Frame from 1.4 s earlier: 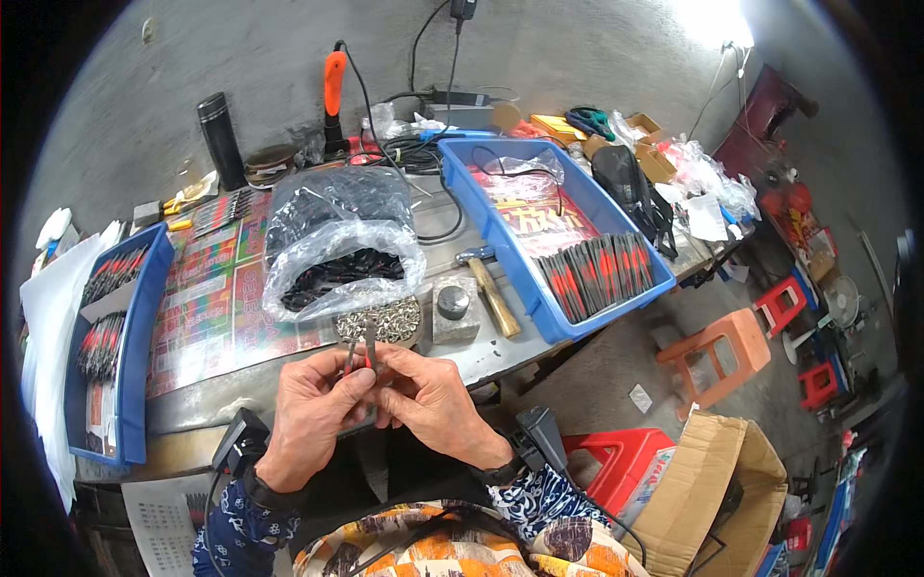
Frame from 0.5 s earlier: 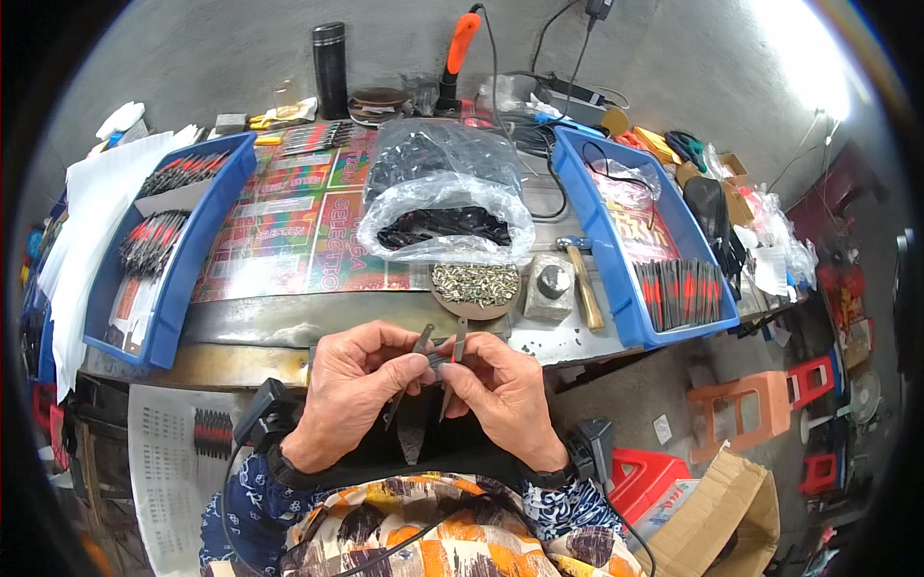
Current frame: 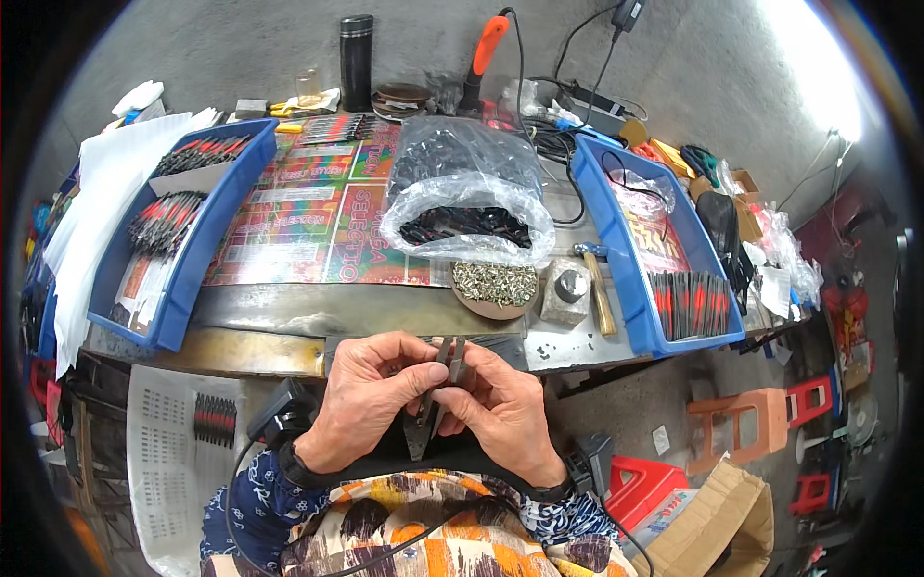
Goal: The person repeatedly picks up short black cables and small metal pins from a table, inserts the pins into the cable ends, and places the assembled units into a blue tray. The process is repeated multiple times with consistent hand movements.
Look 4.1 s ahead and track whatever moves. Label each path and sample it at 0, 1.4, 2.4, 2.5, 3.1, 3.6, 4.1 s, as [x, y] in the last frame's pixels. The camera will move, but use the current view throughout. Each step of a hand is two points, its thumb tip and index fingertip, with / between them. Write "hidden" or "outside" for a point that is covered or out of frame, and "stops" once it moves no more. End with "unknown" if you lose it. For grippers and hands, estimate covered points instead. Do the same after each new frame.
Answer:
metal blade with red and black grip: [436, 372] [435, 373] [442, 237] [443, 236] [445, 228] [442, 236] [405, 392]
metal blade with red and black grip: [450, 378] [443, 379] [452, 242] [453, 240] [455, 232] [451, 240] [411, 395]
left hand: [439, 366]/[442, 360] [440, 366]/[442, 363] [453, 213]/[456, 212] [454, 214]/[454, 208] [461, 206]/[457, 203] [453, 223]/[452, 218] [425, 373]/[429, 370]
right hand: [436, 392]/[439, 341] [428, 389]/[431, 332] [429, 250]/[434, 190] [430, 248]/[435, 188] [439, 240]/[439, 176] [435, 252]/[437, 185] [434, 360]/[424, 342]

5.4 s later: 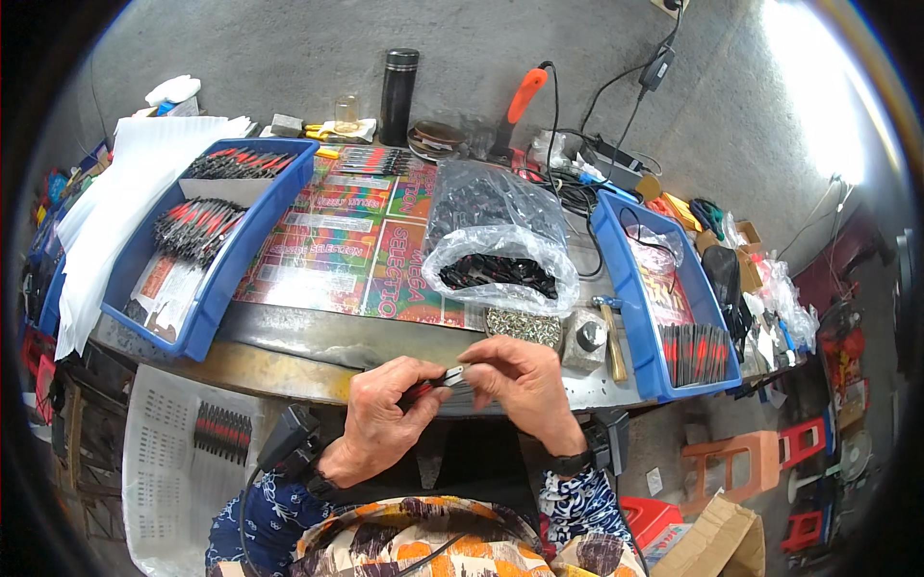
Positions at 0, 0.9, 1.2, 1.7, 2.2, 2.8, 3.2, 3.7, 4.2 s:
metal blade with red and black grip: [430, 384] [401, 369] [401, 368] [395, 373] [395, 407] [421, 426] [427, 431] [423, 438] [425, 449]
metal blade with red and black grip: [433, 387] [402, 372] [402, 371] [396, 376] [397, 410] [423, 428] [428, 433] [424, 440] [426, 451]
short black plastic piece with red ring: hidden hidden hidden hidden [490, 369] [479, 413] [474, 417] [464, 423] [447, 442]
left hand: [445, 392]/[440, 373] [408, 377]/[404, 360] [410, 377]/[403, 360] [403, 382]/[398, 366] [403, 417]/[397, 399] [427, 435]/[424, 417] [432, 439]/[430, 420] [429, 445]/[428, 427] [426, 455]/[427, 438]
right hand: [465, 370]/[460, 360] [490, 266]/[494, 264] [485, 264]/[484, 255] [509, 263]/[507, 258] [480, 389]/[478, 362] [470, 426]/[472, 403] [469, 425]/[470, 404] [461, 433]/[458, 410] [449, 447]/[443, 432]

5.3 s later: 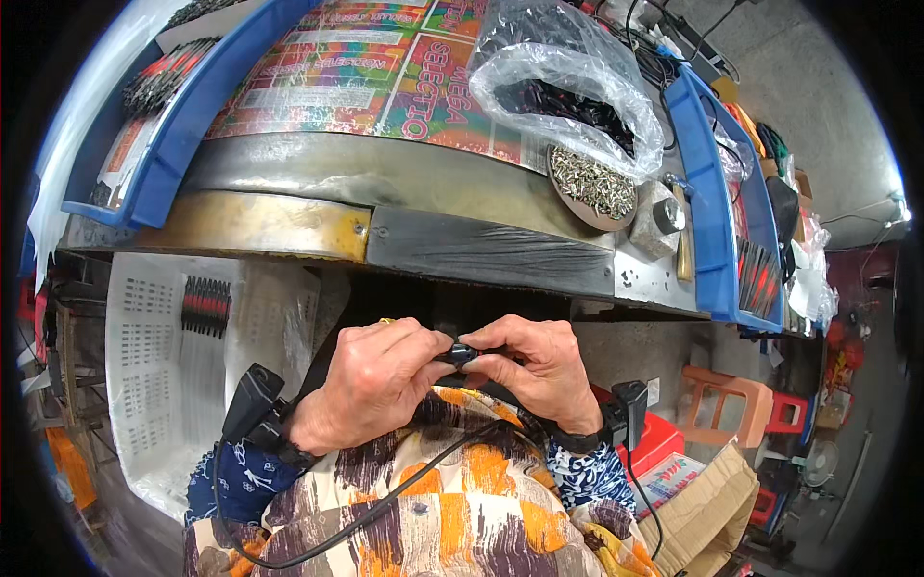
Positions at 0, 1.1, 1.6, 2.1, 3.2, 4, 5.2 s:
metal blade with red and black grip: [442, 355] [445, 347] [439, 310] [429, 296] [444, 315] [460, 322] hidden
metal blade with red and black grip: [442, 358] [445, 350] [439, 314] [429, 300] [443, 318] [460, 325] hidden
short black plastic piece with red ring: [466, 352] [475, 343] [478, 305] [466, 290] [485, 307] [480, 318] [478, 311]
small metal pin: hidden hidden hidden hidden [523, 287] [488, 305] [479, 309]
left hand: [444, 365]/[440, 348] [448, 357]/[448, 334] [445, 324]/[447, 295] [440, 306]/[439, 281] [453, 327]/[452, 303] [459, 338]/[463, 310] [452, 333]/[462, 312]
right hand: [470, 360]/[466, 338] [472, 353]/[467, 328] [582, 248]/[593, 229] [578, 232]/[598, 214] [526, 293]/[535, 283] [493, 311]/[499, 301] [485, 323]/[496, 310]

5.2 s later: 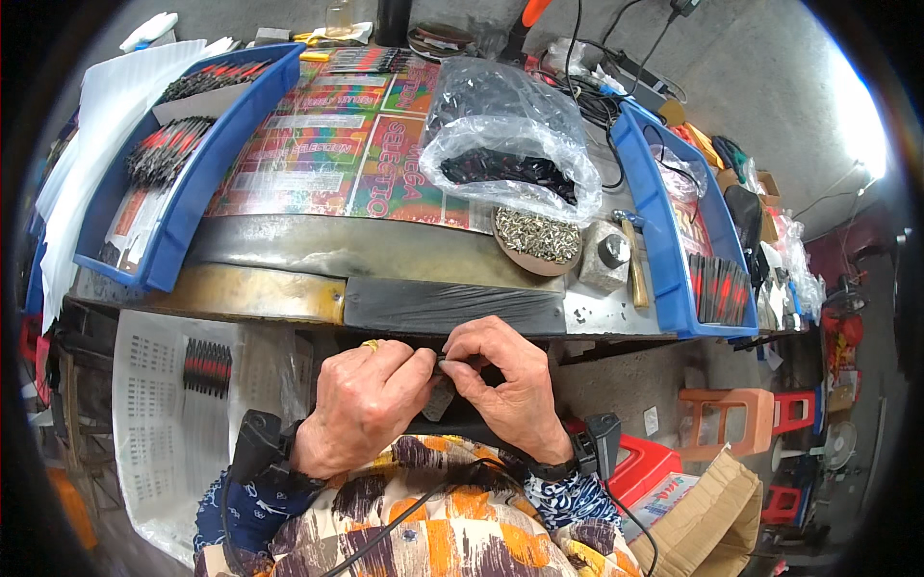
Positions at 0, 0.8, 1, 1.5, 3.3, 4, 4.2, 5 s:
short black plastic piece with red ring: [440, 358] [442, 361] [444, 359] [452, 360] [448, 389] [449, 378] [440, 378] [464, 345]
left hand: [422, 379]/[426, 360] [422, 376]/[430, 354] [420, 374]/[429, 352] [426, 380]/[432, 354] [421, 404]/[427, 384] [423, 391]/[426, 372] [426, 392]/[429, 377] [434, 361]/[437, 343]
right hand: [448, 368]/[454, 355] [450, 358]/[443, 351] [447, 359]/[443, 347] [444, 365]/[445, 350] [449, 393]/[445, 385] [449, 383]/[438, 368] [447, 375]/[441, 374] [541, 302]/[539, 289]

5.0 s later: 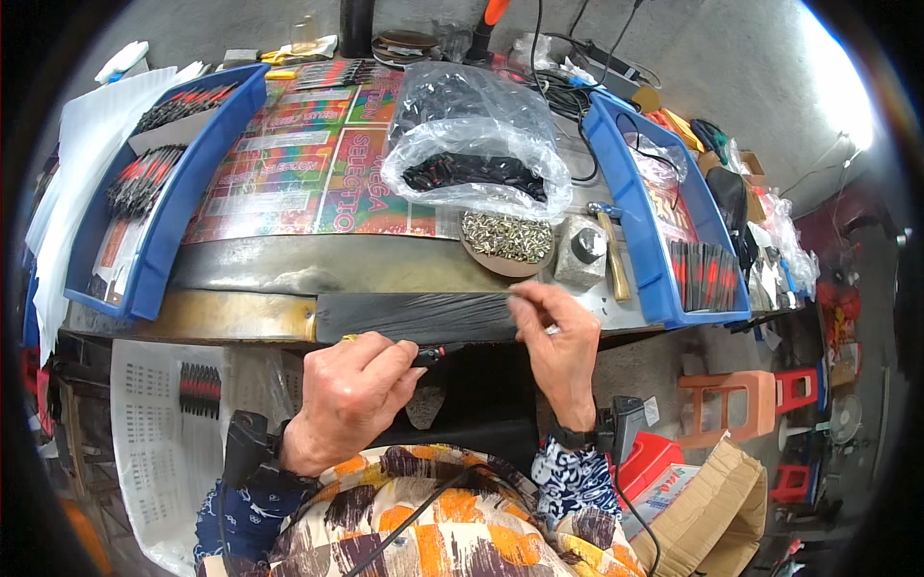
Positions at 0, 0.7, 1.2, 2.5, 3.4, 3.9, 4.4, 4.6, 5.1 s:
metal blade with red and black grip: [419, 359] [397, 351] [397, 353] [409, 372] hidden hidden hidden hidden hidden
metal blade with red and black grip: [419, 362] [397, 354] [397, 356] [409, 374] hidden hidden hidden hidden hidden
short black plastic piece with red ring: [436, 353] [417, 344] [416, 347] [426, 367] [422, 366] [425, 361] [422, 365] stops
left hand: [408, 371]/[409, 354] [397, 361]/[394, 343] [394, 363]/[392, 344] [412, 386]/[405, 366] stops
right hand: [514, 304]/[512, 291] [525, 281]/[534, 265] [523, 275]/[525, 266] [443, 367]/[449, 356] [435, 381]/[438, 359] [426, 368]/[429, 346] [426, 367]/[421, 350] [429, 360]/[421, 353] [430, 360]/[427, 356]

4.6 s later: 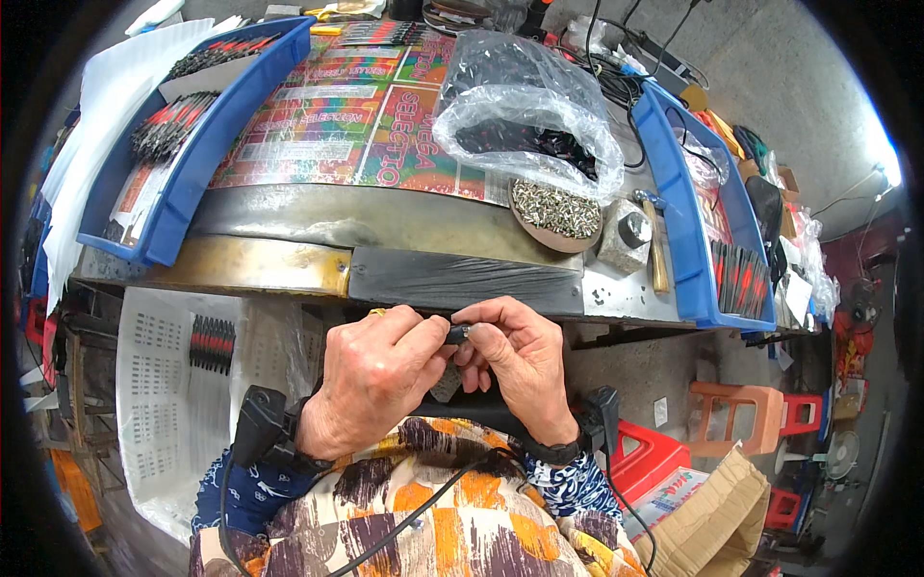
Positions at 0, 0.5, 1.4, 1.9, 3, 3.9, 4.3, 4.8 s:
short black plastic piece with red ring: [459, 335] [459, 337] [457, 342] [462, 346] [457, 355] [452, 366] [456, 369] [462, 370]
left hand: [436, 353]/[440, 330] [443, 349]/[445, 330] [441, 357]/[445, 339] [441, 361]/[444, 340] [455, 365]/[446, 360] [458, 378]/[444, 381] [462, 383]/[447, 383] [466, 381]/[449, 383]
right hand: [468, 328]/[459, 319] [469, 328]/[465, 324] [461, 335]/[461, 334] [477, 339]/[461, 331] [465, 347]/[453, 341] [460, 359]/[454, 359] [463, 361]/[459, 362] [466, 361]/[461, 362]

